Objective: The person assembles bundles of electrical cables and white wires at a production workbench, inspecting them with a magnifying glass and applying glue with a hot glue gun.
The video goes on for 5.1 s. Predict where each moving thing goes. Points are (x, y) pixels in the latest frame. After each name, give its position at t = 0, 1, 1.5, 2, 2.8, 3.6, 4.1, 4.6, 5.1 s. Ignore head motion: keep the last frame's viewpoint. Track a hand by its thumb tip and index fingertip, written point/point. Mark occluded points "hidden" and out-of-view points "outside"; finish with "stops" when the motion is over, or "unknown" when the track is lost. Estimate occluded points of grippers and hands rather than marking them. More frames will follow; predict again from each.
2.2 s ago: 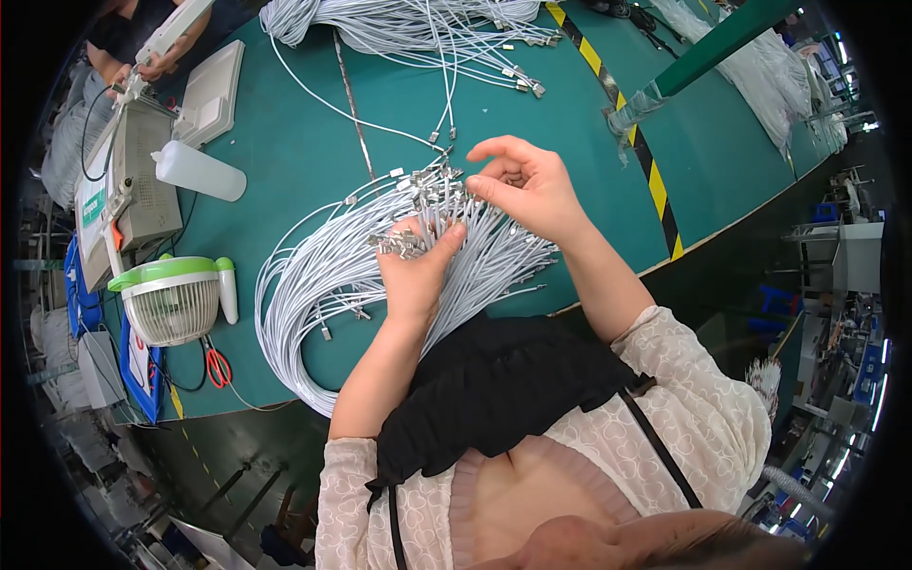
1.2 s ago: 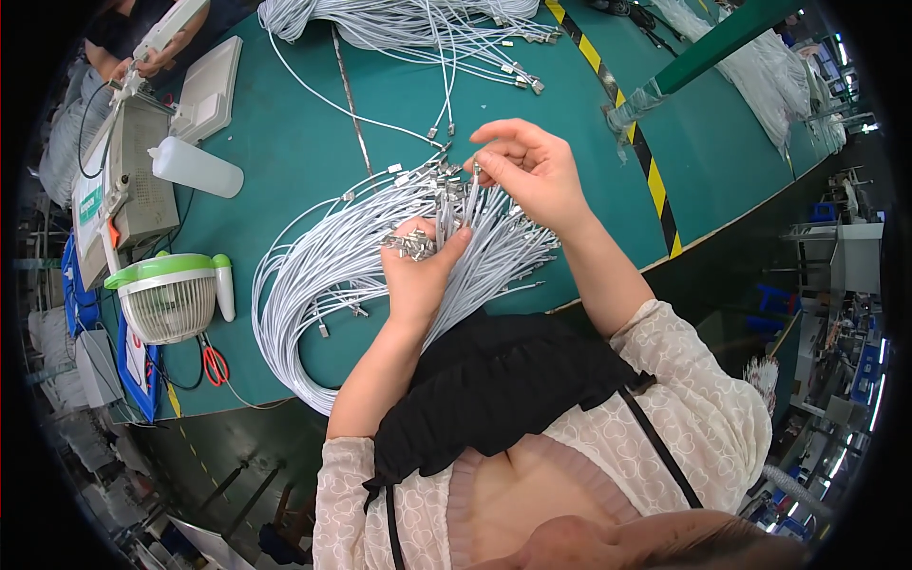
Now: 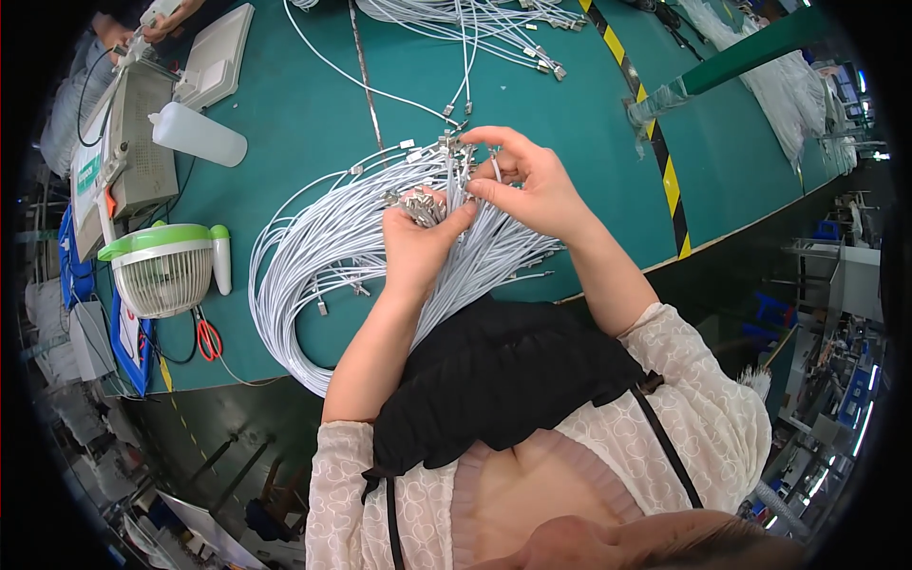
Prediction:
left hand: (470, 209)/(459, 201) (468, 201)/(439, 211) (461, 199)/(437, 216) (467, 203)/(442, 215) (477, 204)/(453, 211) (472, 209)/(460, 202) (468, 199)/(453, 191) (473, 201)/(459, 187) (477, 201)/(466, 188)
right hand: (477, 182)/(470, 139) (491, 165)/(484, 120) (483, 163)/(477, 129) (493, 148)/(487, 125) (493, 153)/(487, 129) (491, 164)/(487, 154) (487, 185)/(488, 167) (490, 156)/(488, 138) (486, 179)/(476, 152)

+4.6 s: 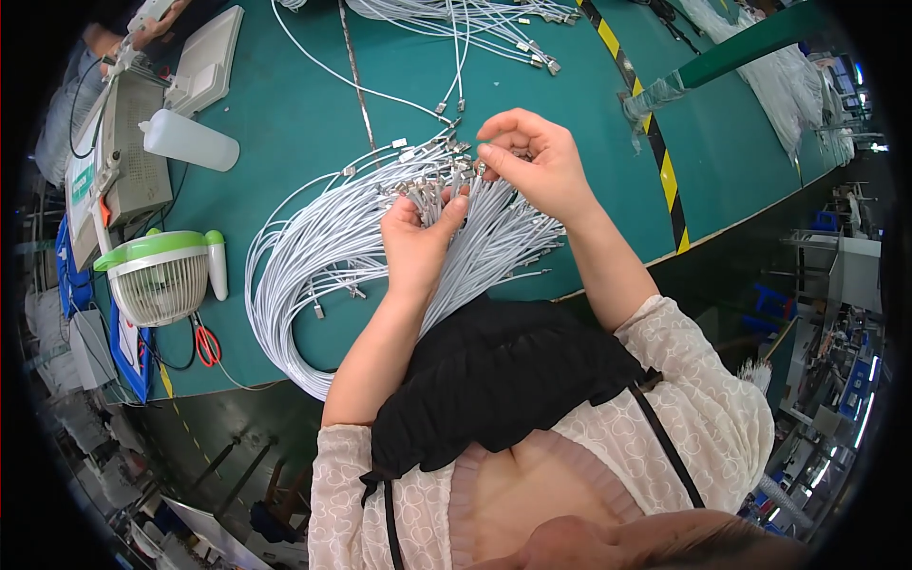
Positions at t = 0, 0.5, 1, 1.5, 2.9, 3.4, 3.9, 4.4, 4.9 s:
right hand: (482, 155)/(480, 137) (478, 178)/(468, 151) (476, 167)/(467, 143) (482, 149)/(478, 132) (483, 160)/(471, 139) (481, 172)/(466, 151) (482, 169)/(469, 147) (475, 167)/(467, 139) (474, 176)/(465, 152)

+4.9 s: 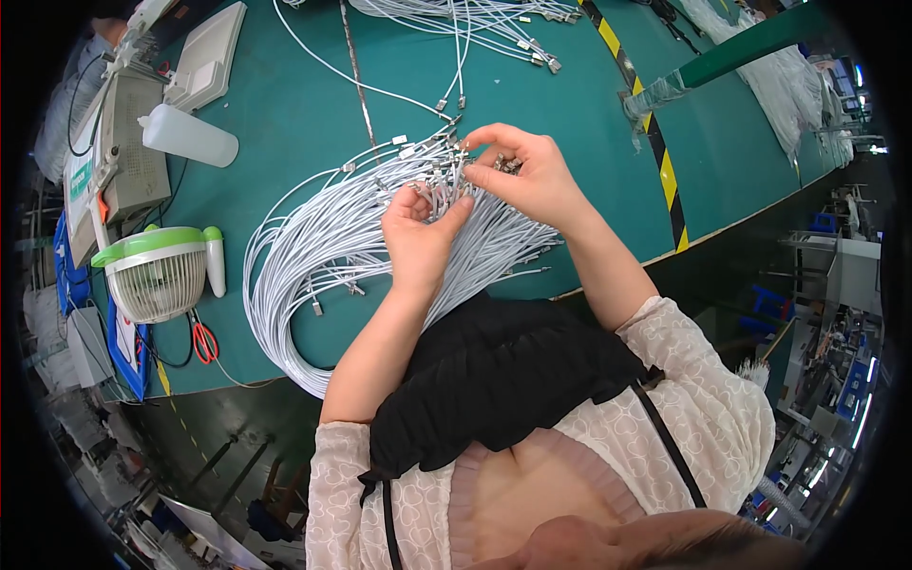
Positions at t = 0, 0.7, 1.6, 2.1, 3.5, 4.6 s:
bundle of white cables with metal plugs: (322, 239) (322, 236) (323, 235) (325, 234) (287, 249) (287, 269)
left hand: (467, 201)/(453, 181) (462, 197)/(449, 186) (468, 199)/(452, 192) (466, 206)/(448, 199) (471, 204)/(454, 194) (473, 197)/(458, 213)

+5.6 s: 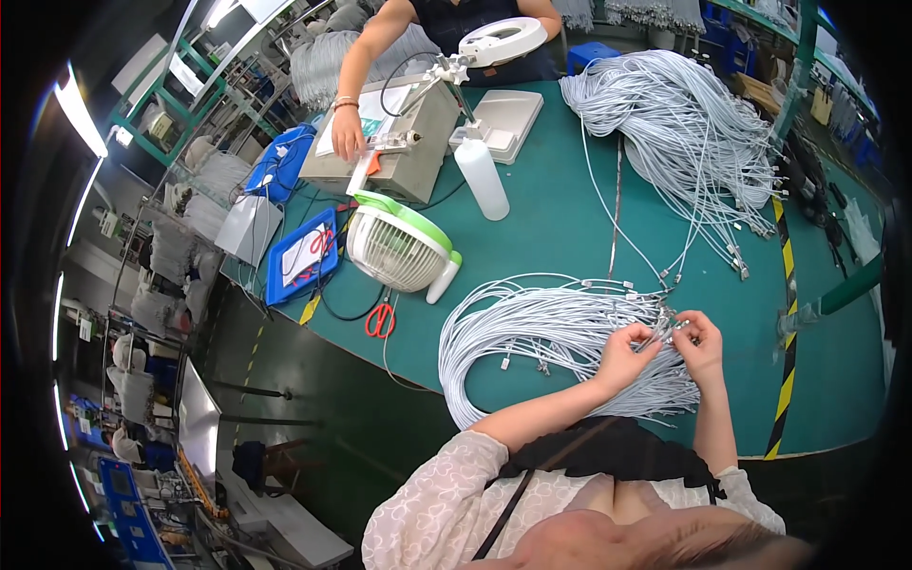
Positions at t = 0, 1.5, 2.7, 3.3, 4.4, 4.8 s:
bundle of white cables with metal plugs: (509, 321) (551, 317) (539, 304) (528, 323) (516, 323) (516, 323)
left hand: (659, 345)/(653, 342) (649, 343)/(637, 340) (628, 316)/(622, 321) (443, 308)/(444, 328) (337, 326)/(328, 324) (296, 307)/(270, 304)
right hand: (676, 334)/(678, 321) (679, 326)/(682, 311) (684, 306)/(693, 286) (639, 391)/(644, 375) (621, 346)/(614, 353) (623, 336)/(618, 343)

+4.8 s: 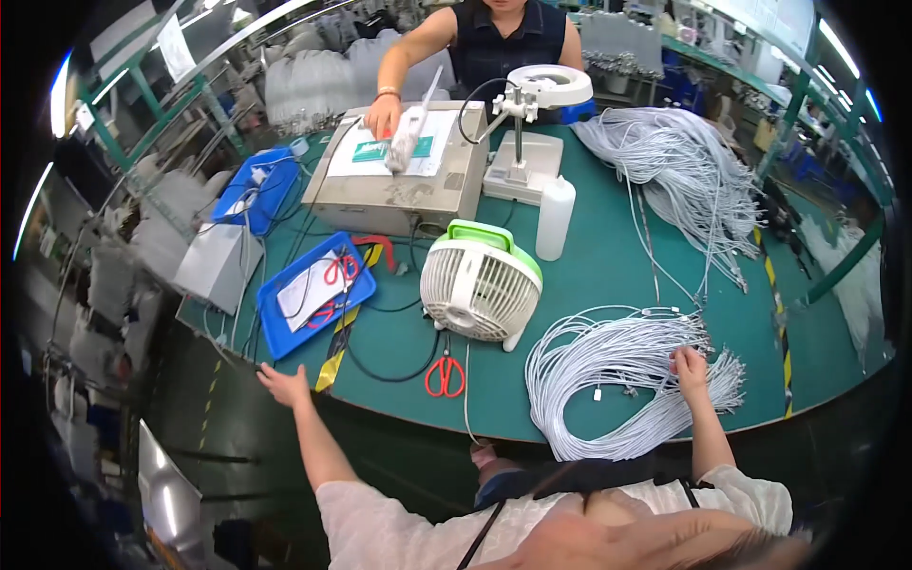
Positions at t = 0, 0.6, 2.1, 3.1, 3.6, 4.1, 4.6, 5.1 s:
short white tie wire: hidden hidden (640, 407) (621, 424) (645, 405) (628, 406) (624, 411) (642, 398)
left hand: (297, 370)/(263, 367) (266, 373)/(259, 364) (648, 405)/(644, 411) (612, 383)/(616, 383) (625, 406)/(627, 403) (622, 397)/(615, 405) (618, 397)/(606, 402) (576, 428)/(564, 413)
right hand: (679, 351)/(674, 359) (694, 350)/(689, 358) (698, 393)/(692, 402) (646, 409)/(646, 402) (648, 386)/(641, 380) (635, 406)/(622, 404) (634, 408)/(626, 398) (657, 412)/(664, 369)

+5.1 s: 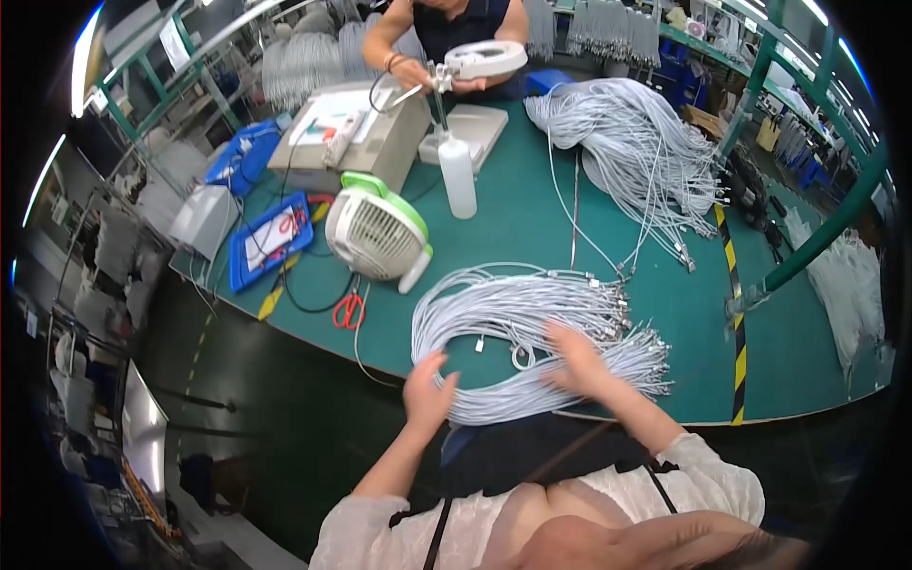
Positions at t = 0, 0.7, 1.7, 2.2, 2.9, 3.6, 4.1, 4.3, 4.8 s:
bundle of white cables with metal plugs: (477, 311) (593, 288) (589, 173) stops
left hand: (454, 376)/(443, 358) (349, 311)/(361, 280) (375, 100)/(375, 95) (350, 112)/(348, 106) (375, 138)/(374, 134) (410, 99)/(417, 86) (407, 110)/(410, 110) (408, 110)/(410, 111) (415, 97)/(412, 97)
right hand: (545, 377)/(548, 327) (645, 297)/(652, 224) (472, 88)/(474, 93) (515, 62)/(513, 69) (507, 57)/(511, 62) stops

